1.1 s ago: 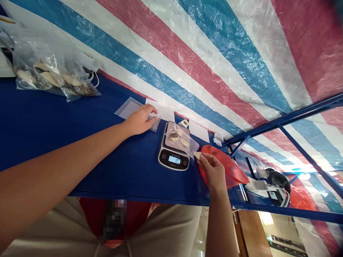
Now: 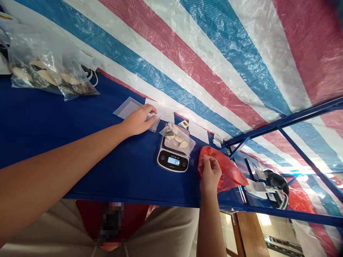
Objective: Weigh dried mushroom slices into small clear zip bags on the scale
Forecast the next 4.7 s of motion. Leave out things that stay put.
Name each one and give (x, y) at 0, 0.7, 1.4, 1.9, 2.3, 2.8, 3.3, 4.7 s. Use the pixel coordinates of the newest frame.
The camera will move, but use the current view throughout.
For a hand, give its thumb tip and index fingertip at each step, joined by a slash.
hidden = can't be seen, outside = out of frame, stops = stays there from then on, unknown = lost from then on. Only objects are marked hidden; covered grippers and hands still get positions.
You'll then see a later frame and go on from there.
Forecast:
small clear zip bag of mushroom slices: (177, 138) (177, 138) (177, 138) (196, 142) (190, 136) (184, 139) stops
left hand: (156, 117)/(156, 115) (154, 119)/(141, 120) (154, 110)/(157, 95) (151, 110)/(157, 106) (152, 111)/(157, 108) (153, 113)/(157, 110) (145, 120)/(141, 122) (158, 120)/(142, 122)
right hand: (204, 154)/(204, 159) (199, 159)/(205, 177) (196, 147)/(196, 146) (216, 133)/(210, 131) (214, 130)/(209, 126) (200, 163)/(201, 173) (197, 164)/(197, 173) (197, 165)/(206, 183)

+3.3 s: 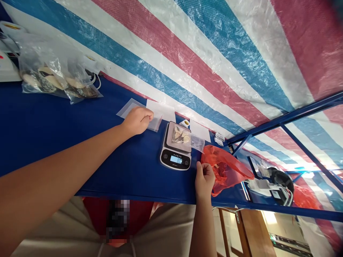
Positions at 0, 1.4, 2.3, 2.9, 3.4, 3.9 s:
small clear zip bag of mushroom slices: (186, 138) (186, 138) (187, 137) (118, 77) (92, 76) (92, 76)
small clear zip bag: (133, 111) (133, 111) (133, 111) (133, 111) (133, 111) (147, 110)
left hand: (147, 120)/(144, 122) (160, 119)/(145, 122) (157, 118)/(156, 116) (155, 119)/(157, 121) (150, 114)/(151, 115) (137, 98)/(135, 98)
right hand: (199, 162)/(200, 171) (199, 162)/(208, 180) (200, 143)/(205, 142) (115, 43)/(104, 42) (143, 95)/(142, 98) (155, 115)/(155, 111)

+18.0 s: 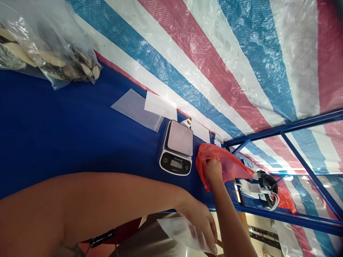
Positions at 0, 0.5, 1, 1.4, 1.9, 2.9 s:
handful of dried mushroom slices: hidden (217, 160) (220, 169) (231, 194) (227, 221) (224, 224)
left hand: outside/(214, 248) outside/(217, 246) outside/(218, 245) outside/(219, 236) outside/(217, 236) (207, 256)/(215, 236)
right hand: (204, 156)/(203, 158) (213, 156)/(215, 158) (215, 160)/(216, 169) (225, 183)/(222, 187) (217, 218)/(213, 225) (210, 217)/(212, 231)

